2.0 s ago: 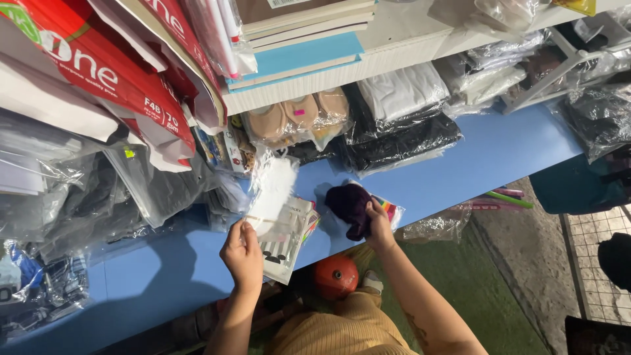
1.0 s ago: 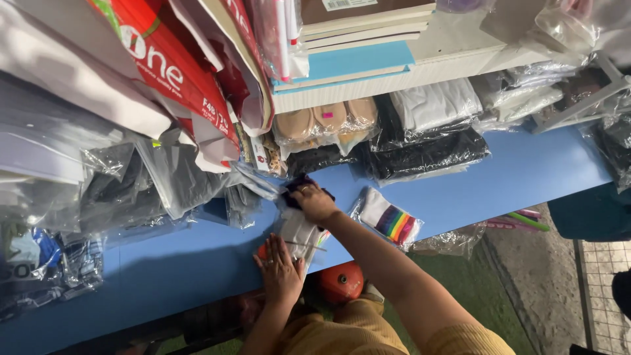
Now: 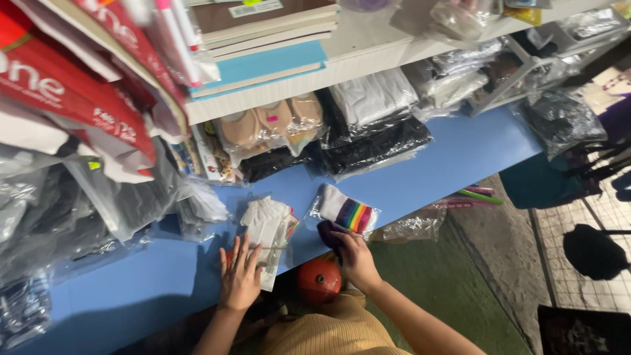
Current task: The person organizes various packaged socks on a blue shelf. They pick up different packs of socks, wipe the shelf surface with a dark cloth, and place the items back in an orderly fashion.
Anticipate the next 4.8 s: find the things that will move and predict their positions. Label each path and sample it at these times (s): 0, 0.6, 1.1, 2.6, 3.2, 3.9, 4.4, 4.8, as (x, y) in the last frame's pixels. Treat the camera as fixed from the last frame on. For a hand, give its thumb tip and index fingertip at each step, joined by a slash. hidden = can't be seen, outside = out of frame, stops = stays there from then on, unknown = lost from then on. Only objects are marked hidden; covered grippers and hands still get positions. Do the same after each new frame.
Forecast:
dark purple cloth: (331, 235) (325, 257) (377, 201) (303, 242) (326, 237) (257, 227) (276, 232) (235, 218)
pack of white frilly socks: (266, 227) (299, 221) (336, 205) (341, 211) stops
flat white printed sock packet: (268, 268) (268, 268) (268, 268) (268, 268) (273, 251) (240, 263) (225, 233) (202, 214)
left hand: (255, 267)/(254, 240) (312, 253)/(312, 242) (276, 278)/(266, 251) (287, 231)/(297, 212) (277, 222)/(286, 204) (228, 260)/(220, 258) (230, 218)/(200, 206) (190, 232)/(249, 203)
right hand: (341, 249)/(335, 232) (313, 233)/(313, 241) (368, 223)/(360, 219) (315, 275)/(301, 250) (339, 230)/(333, 224) (268, 254)/(254, 239) (259, 244)/(263, 224) (225, 257)/(213, 230)

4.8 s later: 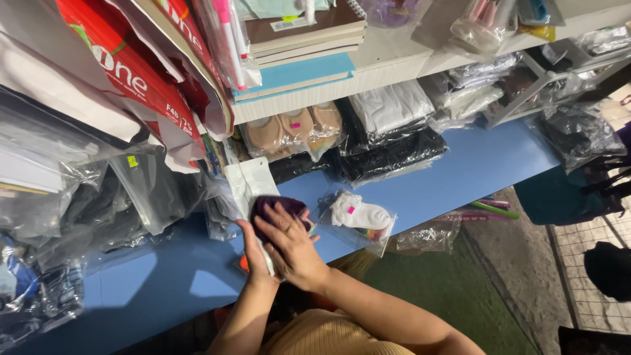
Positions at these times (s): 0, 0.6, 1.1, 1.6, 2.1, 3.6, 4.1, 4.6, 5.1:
dark purple cloth: (278, 214) (306, 197) (336, 207) (361, 196) (451, 216) (297, 194) (280, 217) (299, 255) (294, 302)
flat white printed sock packet: (257, 207) (289, 230) (349, 231) (383, 241) (404, 190) (368, 201) stops
pack of orange toe socks: (246, 262) (246, 262) (246, 262) (246, 262) (246, 262) (271, 245) (280, 265) (288, 255) (271, 256)
left hand: (234, 226)/(285, 202) (263, 237)/(292, 226) (317, 216)/(310, 190) (336, 213)/(346, 208) (403, 230)/(412, 195) (238, 264)/(239, 258) (259, 282)/(257, 289) (296, 225)/(294, 211) (308, 235)/(300, 211)
right hand: (268, 250)/(259, 223) (297, 220)/(298, 193) (331, 219)/(333, 197) (362, 212)/(356, 197) (462, 208)/(460, 196) (310, 199)/(301, 182) (284, 236)/(275, 218) (286, 277)/(274, 267) (297, 320)/(283, 319)

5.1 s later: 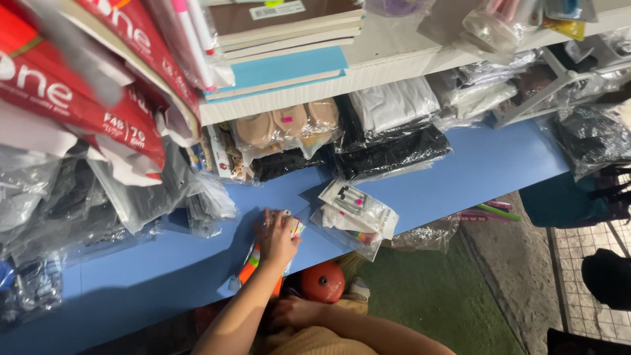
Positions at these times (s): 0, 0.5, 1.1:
dark purple cloth: (282, 308) (350, 300) (412, 270)
pack of orange toe socks: (262, 256) (331, 232) (353, 208)
left hand: (299, 240)/(292, 215) (328, 219)/(312, 182) (267, 245)/(243, 225)
right hand: (284, 327)/(270, 325) (365, 265)/(333, 269) (396, 249)/(404, 253)

